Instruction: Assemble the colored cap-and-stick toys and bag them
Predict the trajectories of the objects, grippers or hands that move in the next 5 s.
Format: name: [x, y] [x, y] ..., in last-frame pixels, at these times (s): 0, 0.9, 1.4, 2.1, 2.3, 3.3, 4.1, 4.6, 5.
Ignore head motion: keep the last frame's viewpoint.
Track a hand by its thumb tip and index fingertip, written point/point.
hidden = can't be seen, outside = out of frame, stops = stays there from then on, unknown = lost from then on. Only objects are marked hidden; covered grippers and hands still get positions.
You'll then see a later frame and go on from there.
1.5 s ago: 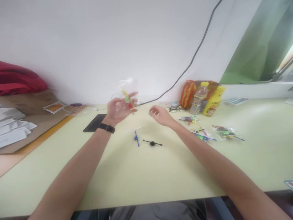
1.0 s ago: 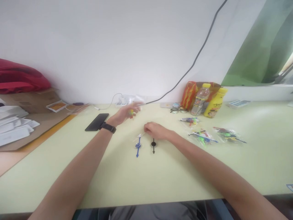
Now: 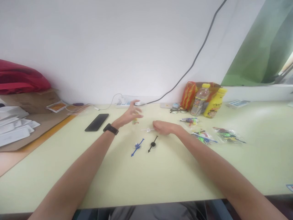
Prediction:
clear zip bag for toys: [136, 116] [142, 116] [137, 116] [145, 118] [149, 121] [145, 121] [150, 127] [152, 121] [153, 122]
black cap-and-stick toy: [153, 144] [153, 144] [153, 144] [153, 144] [153, 144] [157, 99] [152, 113] [152, 112] [147, 109]
blue cap-and-stick toy: [137, 147] [137, 147] [137, 147] [160, 100] [159, 103] [146, 120] [150, 125] [153, 119] [154, 120]
white cap-and-stick toy: [149, 130] [161, 100] hidden hidden hidden hidden hidden hidden hidden
left hand: [144, 116]/[142, 104] [153, 122]/[144, 116] [138, 106]/[137, 109] [149, 111]/[146, 112] [151, 114]/[149, 115] [148, 114]/[146, 114] [153, 116]/[151, 116] [149, 111]/[148, 112] [144, 108]/[143, 105]
right hand: [157, 130]/[156, 131] [161, 101]/[159, 96] [148, 120]/[148, 121] [157, 101]/[158, 102] [156, 105]/[156, 103] [155, 98]/[161, 100] [153, 113]/[155, 112] [158, 113]/[158, 115] [159, 114]/[159, 116]

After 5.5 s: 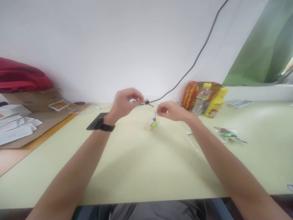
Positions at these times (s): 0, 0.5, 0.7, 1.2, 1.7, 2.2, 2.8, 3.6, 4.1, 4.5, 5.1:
clear zip bag for toys: [153, 122] [152, 120] [157, 121] [161, 147] [163, 133] [157, 128] [152, 132] [155, 139] [155, 138] [155, 140] [168, 125]
black cap-and-stick toy: [147, 102] [149, 123] [154, 115] [155, 143] [157, 135] [148, 127] [145, 136] [150, 140] [150, 139] [150, 139] [164, 123]
blue cap-and-stick toy: [154, 119] [153, 118] [154, 120] [157, 125] [160, 131] [155, 126] [152, 134] [156, 139] [157, 138] [156, 138] [169, 125]
left hand: [147, 101]/[144, 102] [147, 104]/[146, 94] [143, 102]/[141, 93] [162, 137]/[163, 128] [157, 128]/[158, 126] [153, 118]/[152, 122] [150, 126]/[149, 128] [148, 129]/[149, 126] [147, 129]/[149, 130] [149, 130]/[149, 129] [143, 128]/[144, 120]
right hand: [160, 115]/[159, 116] [160, 112]/[159, 114] [163, 110]/[163, 112] [166, 128]/[165, 120] [169, 124]/[169, 124] [167, 121]/[167, 123] [161, 131]/[160, 128] [163, 129]/[161, 128] [167, 128]/[163, 131] [164, 130]/[162, 129] [174, 123]/[169, 122]

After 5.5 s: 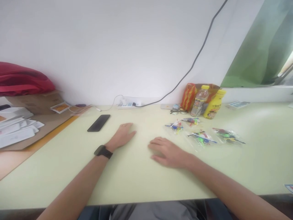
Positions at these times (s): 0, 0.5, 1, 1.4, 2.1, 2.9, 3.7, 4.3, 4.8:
left hand: [136, 132]/[134, 124] [124, 128]/[126, 121] [107, 122]/[100, 121] [108, 124]/[99, 122] [107, 125]/[93, 118] [103, 118]/[100, 121] [99, 117]/[102, 116] [108, 124]/[108, 118] [103, 116]/[108, 116]

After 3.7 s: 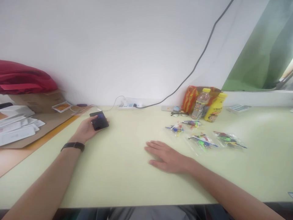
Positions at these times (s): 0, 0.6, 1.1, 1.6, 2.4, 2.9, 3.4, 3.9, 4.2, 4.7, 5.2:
left hand: [99, 117]/[103, 116] [108, 125]/[108, 118] [104, 116]/[108, 117] [97, 114]/[105, 121] [101, 125]/[102, 123] [102, 128]/[105, 123] stops

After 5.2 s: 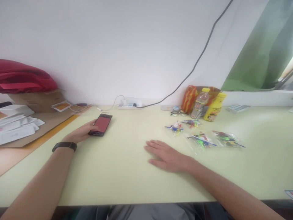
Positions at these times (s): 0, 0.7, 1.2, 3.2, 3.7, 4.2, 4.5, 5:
clear zip bag for toys: [175, 128] [175, 128] [175, 128] [175, 128] [174, 129] [169, 126] [164, 121] [162, 112]

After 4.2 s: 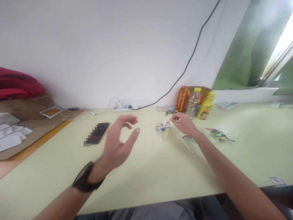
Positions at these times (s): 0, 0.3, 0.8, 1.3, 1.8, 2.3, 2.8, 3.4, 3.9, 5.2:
clear zip bag for toys: [164, 126] [159, 123] [158, 113] stops
black cap-and-stick toy: hidden hidden [144, 136] [135, 128] [133, 123] [134, 123] [135, 134] stops
blue cap-and-stick toy: hidden [151, 141] [151, 141] [151, 141] [151, 141] [151, 141] [151, 141] [151, 141] [151, 141] [135, 124]
white cap-and-stick toy: hidden [152, 136] [152, 136] hidden hidden hidden [141, 127] [134, 123] [135, 126] hidden
left hand: [140, 130]/[138, 120] [149, 139]/[147, 127] [148, 138]/[149, 137] [137, 126]/[135, 129] [137, 128]/[136, 124] [136, 129]/[133, 128] [131, 130]/[130, 129] [135, 126]/[134, 123] [134, 128]/[132, 128] [136, 127]/[137, 122]
right hand: [172, 119]/[173, 122] [166, 109]/[167, 111] [165, 109]/[165, 109] [137, 131]/[137, 127] [135, 126]/[135, 125] [135, 126]/[135, 126] [140, 131]/[140, 127] [133, 124]/[133, 125] [141, 129]/[139, 129] [137, 126]/[137, 125]

